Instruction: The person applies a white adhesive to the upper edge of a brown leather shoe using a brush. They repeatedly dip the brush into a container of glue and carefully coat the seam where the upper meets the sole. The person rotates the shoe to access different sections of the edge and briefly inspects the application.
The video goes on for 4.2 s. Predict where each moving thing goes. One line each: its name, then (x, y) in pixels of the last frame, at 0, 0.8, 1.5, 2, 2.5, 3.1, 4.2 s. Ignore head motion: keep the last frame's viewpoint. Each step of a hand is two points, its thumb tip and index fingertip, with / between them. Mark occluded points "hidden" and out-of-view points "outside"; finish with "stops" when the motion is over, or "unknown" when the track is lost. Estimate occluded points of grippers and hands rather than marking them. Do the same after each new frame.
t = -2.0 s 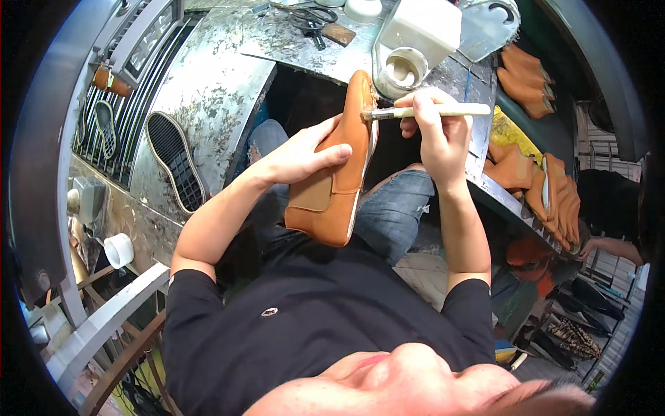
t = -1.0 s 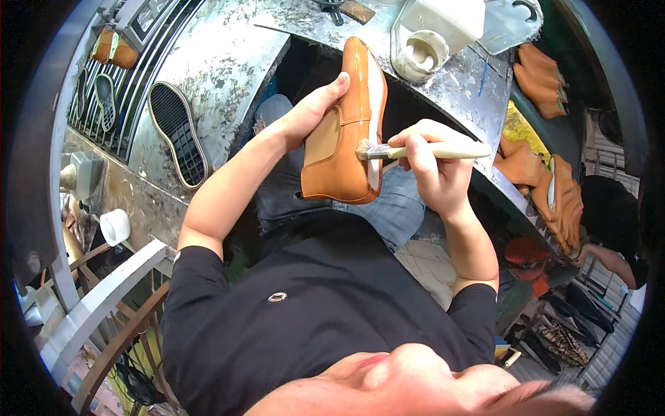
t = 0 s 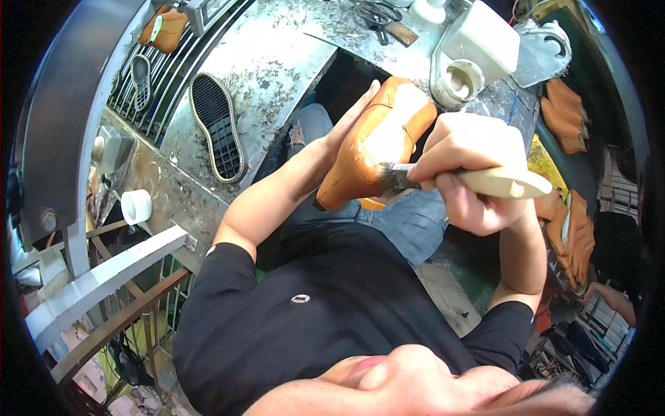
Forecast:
tan leather ankle boot: (376, 144) (359, 165) (371, 150) (373, 149) (379, 143) (381, 129) (384, 116)
glue brush with pale handle: (462, 178) (485, 112) (487, 125) (475, 125) (466, 143) (463, 151) (459, 199)
left hand: (379, 81)/(422, 100) (364, 171)/(364, 128) (356, 164)/(358, 165) (364, 160)/(368, 157) (372, 151)/(375, 141) (375, 130)/(388, 122) (371, 125)/(399, 92)
right hand: (442, 174)/(422, 173) (481, 108)/(477, 99) (488, 115)/(469, 113) (472, 114)/(452, 112) (462, 129)/(443, 127) (462, 140)/(442, 137) (459, 192)/(438, 180)

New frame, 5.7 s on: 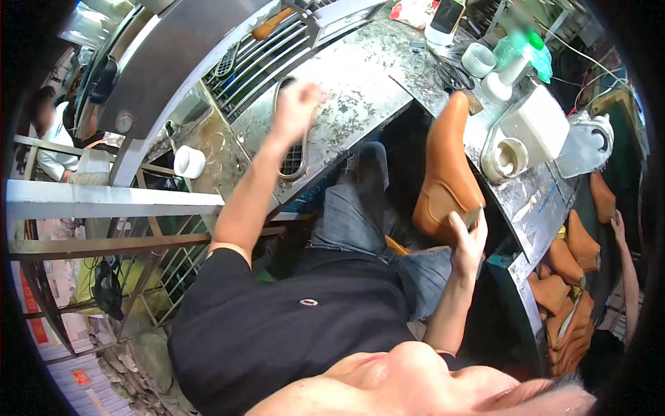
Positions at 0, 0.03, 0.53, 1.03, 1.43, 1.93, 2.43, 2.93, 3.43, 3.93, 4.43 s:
tan leather ankle boot: (449, 175) (451, 181) (469, 208) (445, 214) (425, 223) (420, 222) (417, 224) (424, 232) (419, 212) (358, 189) (363, 197)
black rubber sole: (292, 140) (292, 140) (302, 130) (405, 168) (412, 166) (416, 162) (418, 165) (424, 196) (421, 165) (409, 178) (399, 190)
left hand: (331, 98)/(330, 90) (302, 82)/(295, 75) (278, 89)/(308, 81) (380, 114)/(428, 136) (395, 142)/(441, 156) (396, 149)/(432, 165) (398, 150)/(428, 163) (429, 228)/(440, 179) (425, 203)/(422, 153) (358, 99)/(389, 110) (353, 117)/(386, 123)
right hand: (451, 214)/(466, 192) (456, 222)/(466, 200) (471, 258)/(464, 220) (434, 268)/(462, 239) (421, 270)/(449, 247) (416, 271)/(444, 247) (414, 269)/(440, 246) (407, 266)/(438, 254) (406, 259)/(438, 243) (457, 250)/(444, 203) (381, 260)/(420, 200)

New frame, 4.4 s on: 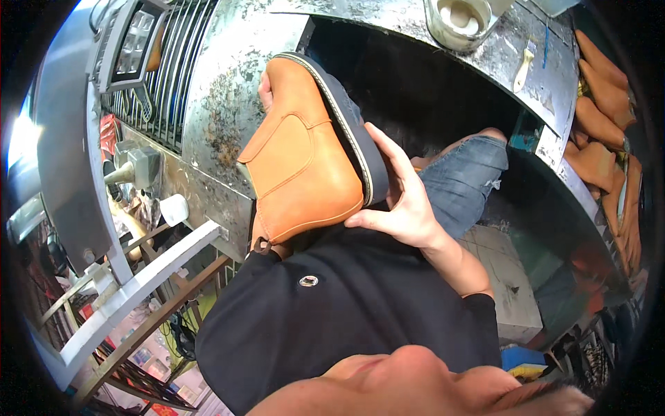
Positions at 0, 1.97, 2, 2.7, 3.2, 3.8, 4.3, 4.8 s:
tan leather ankle boot: (301, 161) (379, 81) (382, 83) (424, 125) (430, 118) (434, 108) (431, 100) (409, 104)
black rubber sole: (348, 123) (331, 67) (333, 69) (374, 107) (385, 98) (392, 84) (347, 64) (219, 110)
left hand: (254, 83)/(288, 65) (331, 29)/(332, 15) (324, 24)/(334, 13) (362, 88)/(359, 38) (374, 96)/(373, 66) (382, 147)/(383, 55) (323, 103)/(332, 38) (209, 134)/(171, 119)
right hand: (348, 225)/(368, 127) (405, 151)/(436, 107) (411, 152)/(442, 106) (437, 182)/(461, 129) (450, 158)/(462, 116) (450, 141)/(458, 108) (453, 132)/(458, 95) (461, 146)/(427, 112)

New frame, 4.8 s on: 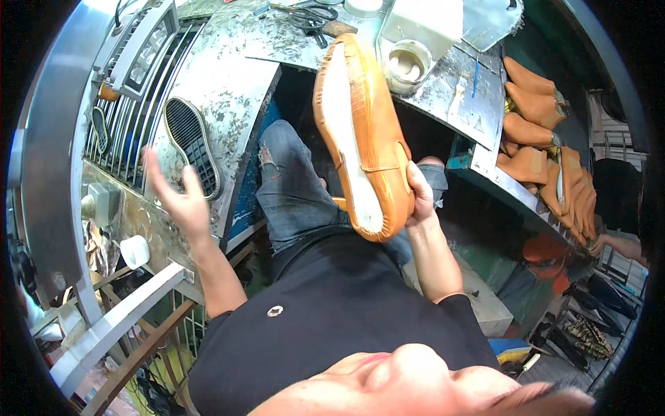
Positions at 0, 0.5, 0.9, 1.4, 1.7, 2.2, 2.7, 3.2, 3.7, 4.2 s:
tan leather ankle boot: (364, 140) (316, 169) (313, 178) (330, 162) (331, 161) (335, 162) (335, 161) (335, 159) (331, 156) (331, 147)
glue brush with pale handle: (456, 98) (458, 101) (478, 99) (436, 81) (447, 86) (421, 118) (424, 129) (417, 134) (413, 147) (417, 158)
left hand: (182, 170)/(149, 149) (348, 209)/(330, 136) (338, 168)/(308, 147) (332, 162)/(319, 153) (332, 160)/(318, 153) (336, 162)/(326, 158) (338, 161)/(324, 157) (334, 160)/(323, 155) (332, 154)/(324, 146) (329, 143)/(330, 134)
right hand: (409, 169)/(377, 146) (446, 121)/(459, 112) (473, 97)/(479, 92) (428, 80)/(426, 70) (439, 83)/(437, 75) (419, 112)/(405, 110) (417, 119)/(403, 118) (405, 125)/(393, 125) (403, 138)/(388, 139) (410, 149)/(394, 148)

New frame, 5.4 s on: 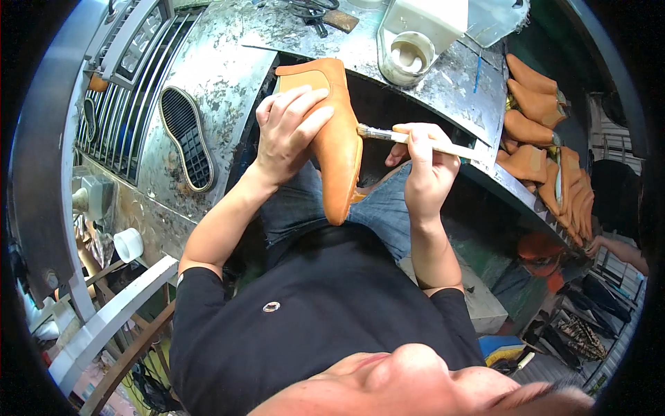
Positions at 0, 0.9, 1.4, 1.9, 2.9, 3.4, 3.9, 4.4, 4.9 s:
tan leather ankle boot: (330, 130) (327, 128) (319, 138) (325, 162) (315, 162) (315, 155) (317, 149) (295, 142) (153, 91)
glue brush with pale handle: (424, 142) (422, 183) (467, 130) (436, 71) (424, 107) (413, 136) (407, 141) (401, 149) (411, 141)
left hand: (321, 128)/(328, 109) (311, 127)/(327, 98) (334, 165)/(331, 105) (339, 172)/(339, 114) (332, 157)/(345, 121) (324, 142)/(339, 121) (320, 126)/(335, 118) (310, 127)/(321, 112) (154, 64)/(153, 49)
right hand: (413, 131)/(398, 129) (411, 171)/(395, 169) (473, 124)/(451, 116) (431, 61)/(408, 62) (407, 95)/(391, 97) (392, 128)/(385, 129) (388, 131)/(381, 133) (386, 142)/(375, 143) (408, 135)/(396, 133)

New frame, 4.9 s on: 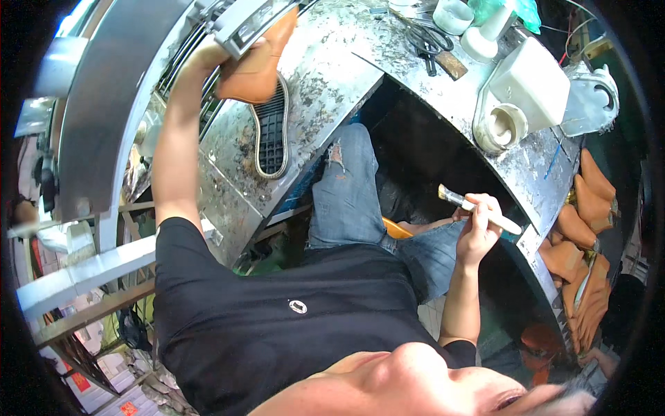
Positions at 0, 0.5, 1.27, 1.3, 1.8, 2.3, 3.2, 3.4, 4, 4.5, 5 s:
tan leather ankle boot: (258, 64) (236, 43) (299, 36) stops
glue brush with pale handle: (479, 210) (499, 252) (588, 189) (594, 199) (587, 271) (527, 155) (525, 186) (508, 186) (502, 207) (496, 228) (489, 246)
tan leather ankle boot: (593, 206) (593, 206) (601, 217) (605, 226) (537, 276) (412, 186) (431, 193) (438, 196) (436, 180) (434, 171) (431, 168)
left hand: (261, 35)/(262, 18) (229, 39)/(225, 27) (353, 153)/(367, 128) (371, 177)/(391, 153) (474, 250)/(512, 205) (396, 224)/(418, 184) (418, 190)/(428, 170) (421, 191)/(435, 175) (420, 179)/(443, 159) (410, 161)/(444, 141) (413, 159)/(442, 130)
right hand: (479, 204)/(469, 197) (489, 248)/(496, 241) (585, 194)/(590, 185) (591, 199)/(597, 190) (578, 272)/(589, 244) (520, 152)/(518, 146) (531, 187)/(518, 176) (508, 177)/(493, 171) (499, 195)/(486, 191) (492, 214)/(481, 208) (486, 235)/(471, 226)

